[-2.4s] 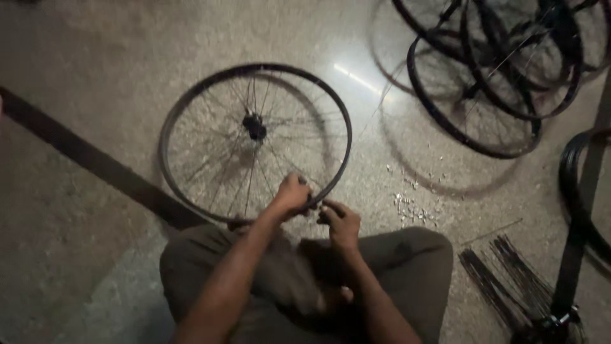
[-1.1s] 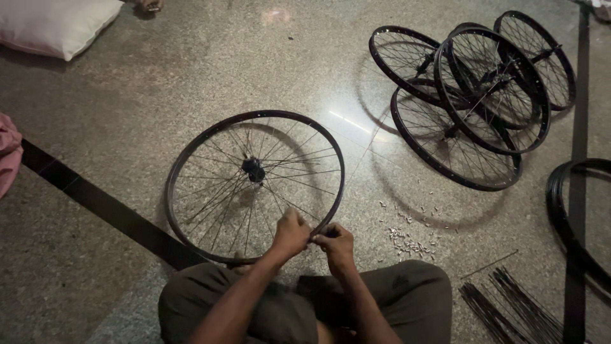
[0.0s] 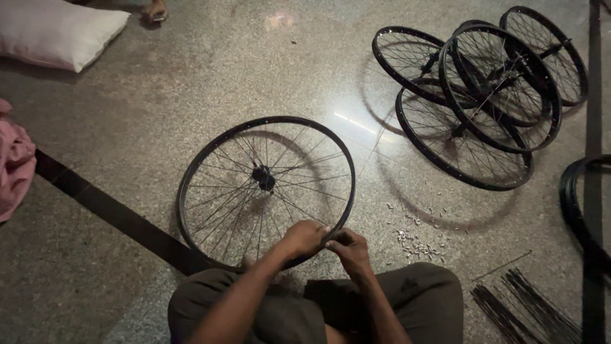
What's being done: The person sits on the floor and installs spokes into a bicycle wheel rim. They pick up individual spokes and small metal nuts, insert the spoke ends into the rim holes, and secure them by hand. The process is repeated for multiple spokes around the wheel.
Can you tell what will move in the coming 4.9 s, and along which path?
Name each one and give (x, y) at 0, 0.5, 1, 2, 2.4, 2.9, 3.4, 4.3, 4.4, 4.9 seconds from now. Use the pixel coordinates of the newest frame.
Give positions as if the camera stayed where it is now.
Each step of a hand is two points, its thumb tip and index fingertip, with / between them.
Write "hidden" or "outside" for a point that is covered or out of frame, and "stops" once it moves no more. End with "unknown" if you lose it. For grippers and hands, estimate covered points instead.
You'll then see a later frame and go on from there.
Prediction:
black spoked bicycle wheel: (265, 188) (266, 186) (264, 187) (256, 185) (253, 192) (253, 192) (259, 188) stops
left hand: (324, 227)/(320, 233) (324, 234)/(320, 235) (322, 236)/(321, 236) (298, 231)/(293, 228) (289, 241)/(287, 233) (301, 229)/(296, 223) (317, 235)/(316, 242) stops
right hand: (328, 243)/(329, 239) (328, 242)/(328, 238) (329, 241)/(330, 239) (308, 251)/(310, 252) (299, 252)/(302, 254) (298, 263)/(300, 266) (345, 242)/(342, 239) (331, 243)/(330, 237) (331, 244)/(329, 238) (323, 248)/(322, 243)

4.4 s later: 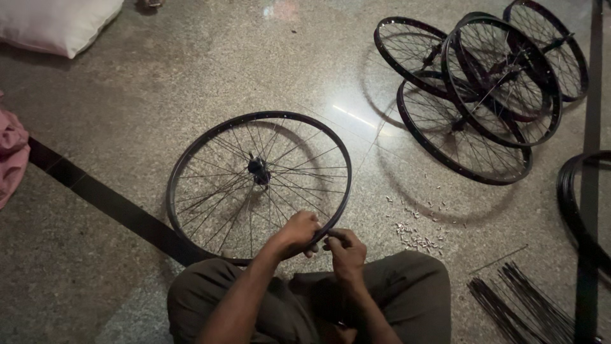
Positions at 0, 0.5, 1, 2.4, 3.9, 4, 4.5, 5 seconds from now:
right hand: (332, 237)/(329, 231) (323, 241)/(322, 236) (321, 244)/(319, 240) (320, 237)/(319, 234) stops

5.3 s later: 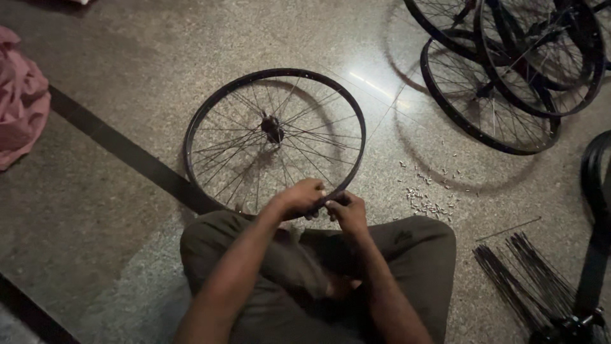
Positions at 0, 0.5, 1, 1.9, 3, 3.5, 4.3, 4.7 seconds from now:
left hand: (327, 194)/(325, 199) (295, 202)/(288, 198) (295, 153)/(288, 156) (302, 165)/(299, 165) (316, 182)/(310, 182) (318, 184)/(314, 181) stops
right hand: (327, 202)/(328, 203) (308, 162)/(313, 153) (300, 142)/(302, 140) (330, 197)/(334, 189) (404, 220)/(400, 195) (422, 195)/(420, 192) (365, 186)/(361, 191) (328, 206)/(328, 202)

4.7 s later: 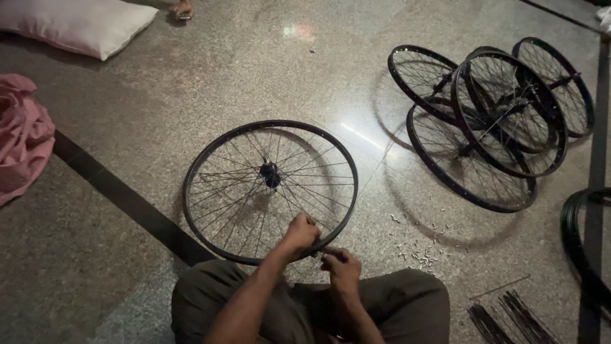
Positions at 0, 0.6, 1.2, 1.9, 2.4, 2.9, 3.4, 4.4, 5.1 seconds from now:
left hand: (319, 229)/(316, 228) (320, 230)/(313, 226) (324, 235)/(323, 236) (328, 234)/(324, 241) (328, 232)/(323, 237) (329, 230)/(323, 235) (329, 231)/(322, 236) (320, 237)/(316, 238) (303, 241)/(302, 236)
right hand: (326, 254)/(325, 250) (323, 250)/(324, 245) (324, 244)/(328, 241) (327, 246)/(329, 241) (332, 242)/(332, 239) (329, 243)/(330, 239) (332, 242)/(332, 239) (364, 233)/(361, 227) (342, 232)/(342, 230)

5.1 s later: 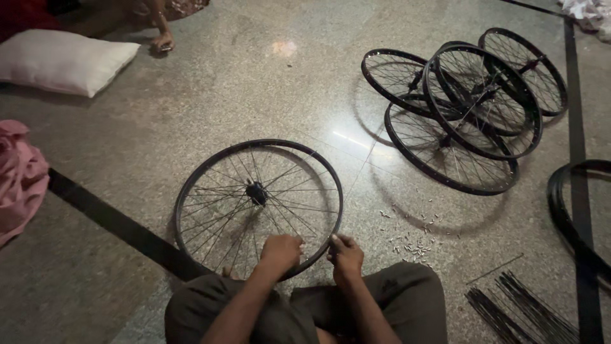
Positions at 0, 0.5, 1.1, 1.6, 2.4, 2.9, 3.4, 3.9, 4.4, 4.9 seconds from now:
left hand: (295, 250)/(294, 245) (299, 245)/(299, 240) (311, 240)/(310, 245) (320, 240)/(321, 246) stops
right hand: (333, 236)/(333, 236) (324, 245)/(323, 248) (330, 246)/(333, 246) (328, 251)/(331, 247) stops

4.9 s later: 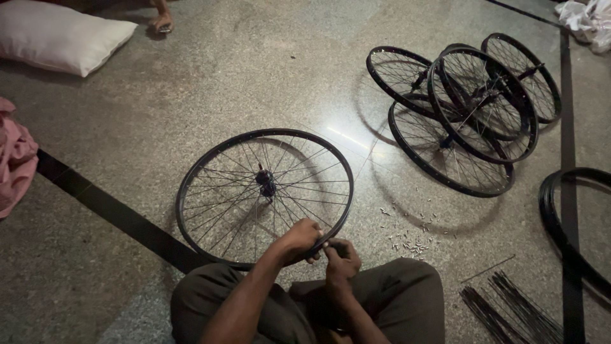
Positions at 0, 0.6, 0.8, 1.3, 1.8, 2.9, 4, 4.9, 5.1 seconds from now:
left hand: (322, 232)/(323, 240) (322, 231)/(322, 239) (322, 231)/(321, 239) (321, 233)/(321, 239) (321, 232)/(321, 239) (322, 231)/(322, 238) (322, 233)/(316, 246) (318, 245)/(317, 243) (317, 240)/(308, 248)
right hand: (327, 245)/(330, 242) (324, 246)/(327, 244) (325, 247)/(326, 245) (322, 247)/(324, 244) (323, 245)/(325, 243) (324, 242)/(326, 239) (327, 247)/(328, 246) (332, 249)/(330, 247) (353, 237)/(351, 234)

